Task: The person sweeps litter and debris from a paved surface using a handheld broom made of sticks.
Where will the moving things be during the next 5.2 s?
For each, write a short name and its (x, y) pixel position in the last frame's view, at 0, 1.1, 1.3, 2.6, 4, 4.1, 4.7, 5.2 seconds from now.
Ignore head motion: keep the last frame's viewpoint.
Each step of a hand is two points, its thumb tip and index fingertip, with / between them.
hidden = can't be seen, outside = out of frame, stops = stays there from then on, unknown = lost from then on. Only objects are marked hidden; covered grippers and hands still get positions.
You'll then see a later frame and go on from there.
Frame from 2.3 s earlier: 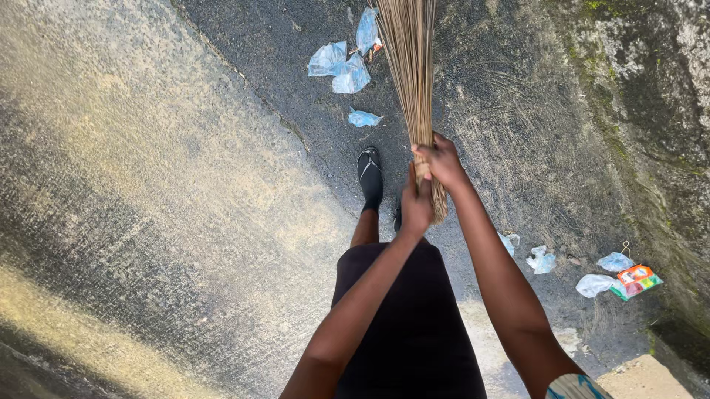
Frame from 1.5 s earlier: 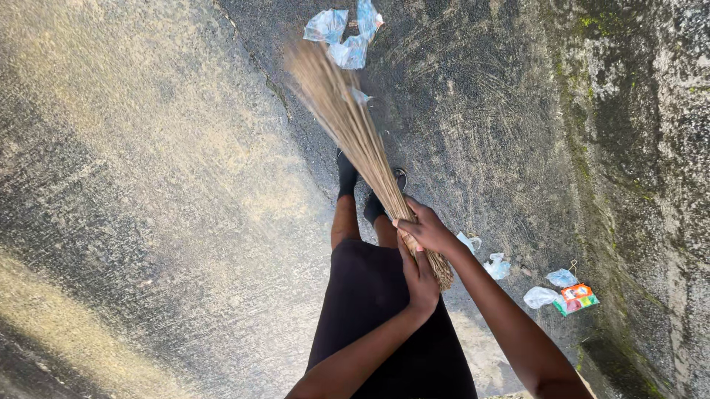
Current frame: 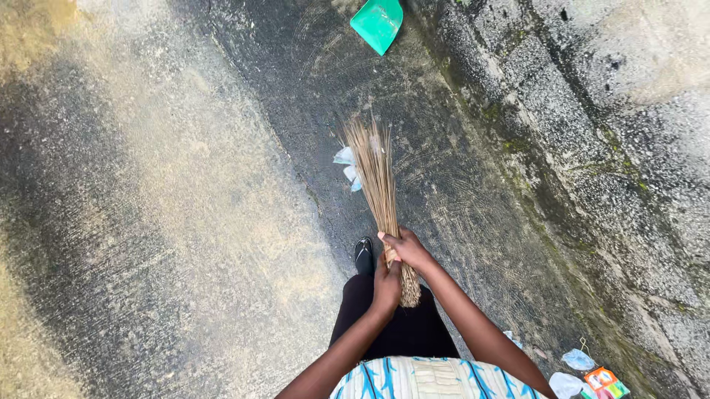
stick broom: (384, 211) (430, 269) (434, 300) outside outside outside outside outside
left hand: (397, 258)/(390, 249) (416, 324)/(421, 311) (412, 355)/(419, 342) outside outside outside outside outside
right hand: (384, 237)/(386, 236) (413, 291)/(416, 285) (411, 321)/(415, 314) (369, 397)/(376, 387) outside outside outside outside

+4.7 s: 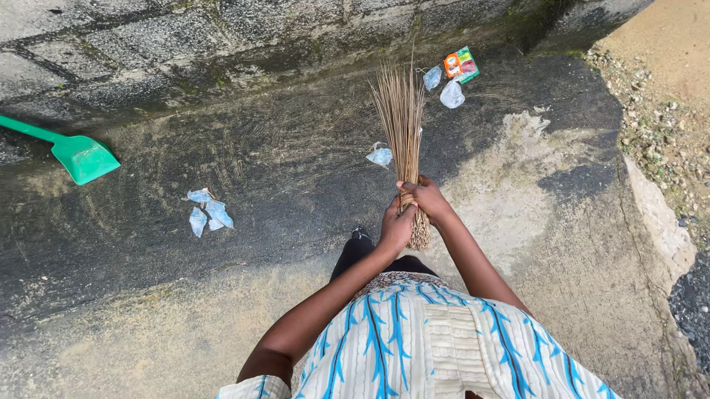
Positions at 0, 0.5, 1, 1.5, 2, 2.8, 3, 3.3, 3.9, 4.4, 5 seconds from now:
stick broom: (407, 161) (380, 153) (402, 119) (409, 156) (459, 207) (502, 119) (515, 110) (520, 99) (520, 60) (534, 53) (535, 47)
left hand: (414, 202)/(414, 197) (400, 184)/(399, 179) (438, 148)/(434, 143) (454, 175)/(448, 172) (506, 218)/(495, 213) (552, 133)/(540, 133) (567, 121)/(549, 123) (571, 111)/(554, 110) (563, 82)/(549, 81) (572, 66)/(557, 67) (557, 62)/(549, 69)
right hand: (401, 183)/(402, 180) (381, 171)/(383, 172) (413, 143)/(412, 143) (426, 175)/(426, 174) (475, 219)/(470, 216) (521, 137)/(514, 138) (534, 128)/(527, 129) (537, 119)/(530, 121) (534, 82)/(528, 86) (546, 72)/(541, 76) (543, 64)/(542, 68)

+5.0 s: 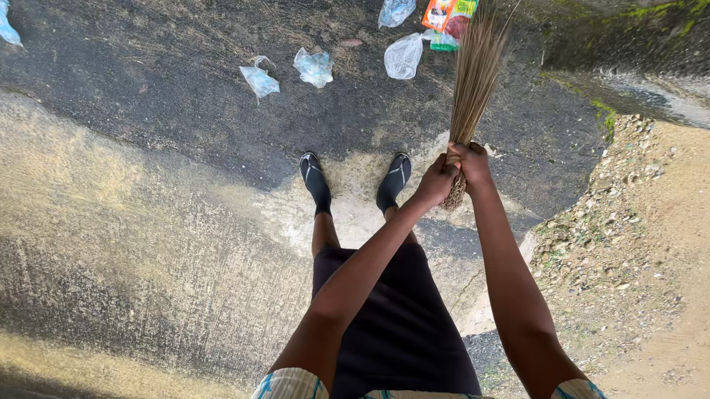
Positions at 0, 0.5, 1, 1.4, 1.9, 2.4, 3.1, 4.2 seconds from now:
stick broom: (466, 111) (421, 134) (429, 102) (350, 114) (364, 145) (306, 131) (319, 149) (240, 116)
crumpled blue-white plastic bag: (314, 68) (314, 68) (314, 68) (314, 68) (314, 68) (314, 68) (314, 68) (249, 66)
small blue plastic bag: (396, 11) (309, 23) (259, 26) (259, 26) (259, 26) hidden hidden hidden
translucent white plastic bag: (403, 57) (366, 68) (369, 69) (369, 69) (369, 69) (369, 69) (369, 69) (238, 35)
orange snack wrapper: (437, 13) (338, 19) (282, 19) hidden hidden hidden hidden (252, 14)
green printed food packet: (456, 24) (364, 26) (342, 24) (280, 30) (267, 36) (240, 53) hidden (228, 25)
left hand: (457, 163)/(452, 157) (442, 209)/(427, 192) (425, 169)/(418, 157) (368, 187)/(355, 173) (355, 203)/(349, 193) (325, 200)/(314, 191) (325, 211)/(318, 202) (256, 163)/(252, 156)
right hand: (451, 145)/(452, 146) (427, 187)/(428, 174) (418, 145)/(420, 140) (359, 164)/(361, 158) (356, 184)/(358, 183) (319, 179)/(320, 174) (328, 189)/(329, 190) (257, 147)/(262, 149)

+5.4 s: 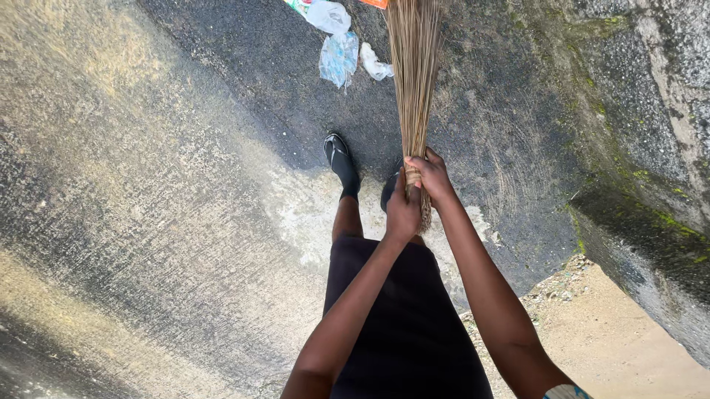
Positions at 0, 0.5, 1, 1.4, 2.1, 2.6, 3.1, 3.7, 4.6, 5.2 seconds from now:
stick broom: (414, 105) (395, 141) (314, 88) (320, 74) (344, 86) (396, 83) (371, 19) (304, 48) (323, 58) outside
light blue plastic bag with torn strip: (337, 61) (337, 61) (337, 61) (337, 61) (328, 49) (315, 33) hidden hidden outside outside
crumpled blue-white plastic bag: (375, 63) (375, 63) hidden hidden outside (323, 8) outside outside outside outside
green printed food packet: (297, 6) (297, 6) (297, 6) (297, 6) outside outside stops
left hand: (417, 182)/(400, 169) (380, 202)/(370, 189) (307, 170)/(297, 154) (328, 141)/(317, 130) (411, 164)/(384, 155) (465, 114)/(444, 120) (431, 35)/(408, 50) (373, 110)/(349, 107) (415, 105)/(389, 109) outside
right hand: (408, 158)/(407, 155) (382, 182)/(381, 179) (317, 141)/(316, 138) (326, 117)/(328, 120) (389, 148)/(382, 130) (442, 111)/(439, 101) (409, 36)/(413, 22) (348, 96)/(340, 71) (385, 101)/(378, 71) outside

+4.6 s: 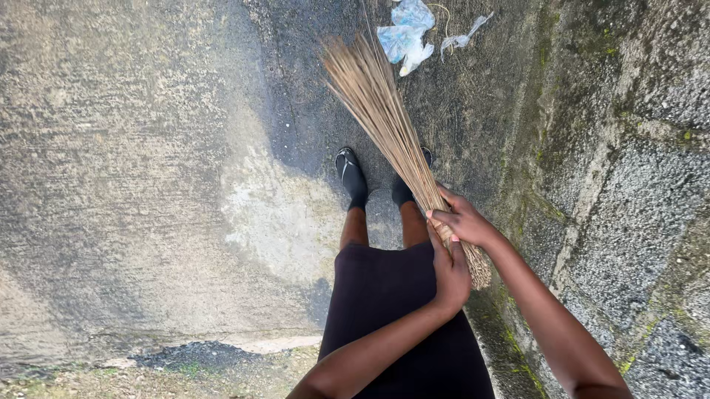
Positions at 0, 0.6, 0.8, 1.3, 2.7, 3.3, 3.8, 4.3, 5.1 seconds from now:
stick broom: (402, 150) (477, 106) (492, 91) (529, 101) (468, 36) (525, 82) (467, 107) outside outside
light blue plastic bag with torn strip: (396, 42) (421, 37) outside outside hidden hidden hidden hidden hidden
crumpled blue-white plastic bag: (415, 55) (437, 46) (438, 27) outside stops
left hand: (454, 238)/(429, 220) (522, 156)/(496, 149) (538, 157)/(511, 146) (521, 225)/(495, 192) (423, 158)/(406, 126) (473, 243)/(446, 192) (426, 245)/(412, 200) (225, 209)/(209, 133) outside
right hand: (428, 211)/(430, 181) (498, 140)/(504, 122) (510, 137)/(508, 114) (510, 187)/(519, 162) (428, 121)/(432, 105) (457, 170)/(453, 156) (406, 173)/(420, 155) (195, 123)/(219, 72) outside

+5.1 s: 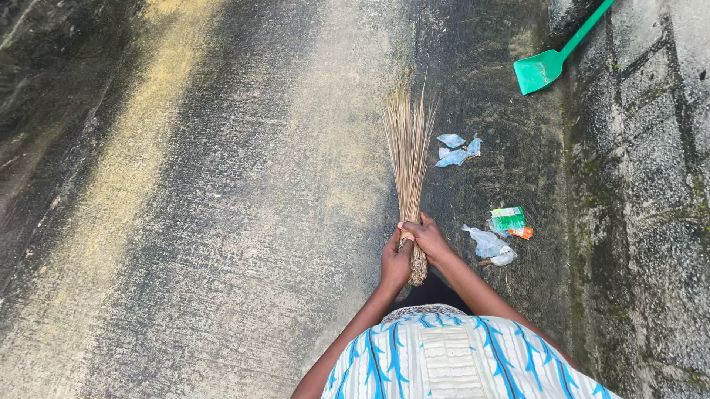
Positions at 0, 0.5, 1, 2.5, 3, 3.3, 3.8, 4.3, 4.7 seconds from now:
stick broom: (410, 188) (409, 121) (419, 104) (390, 23) outside outside outside outside outside
left hand: (411, 237)/(407, 225) (416, 163)/(412, 155) (423, 141)/(417, 135) (385, 47)/(384, 47) outside outside outside outside outside
right hand: (402, 225)/(403, 218) (405, 155)/(410, 148) (415, 135)/(414, 132) (383, 51)/(383, 54) outside/(402, 2) outside/(416, 6) outside outside outside

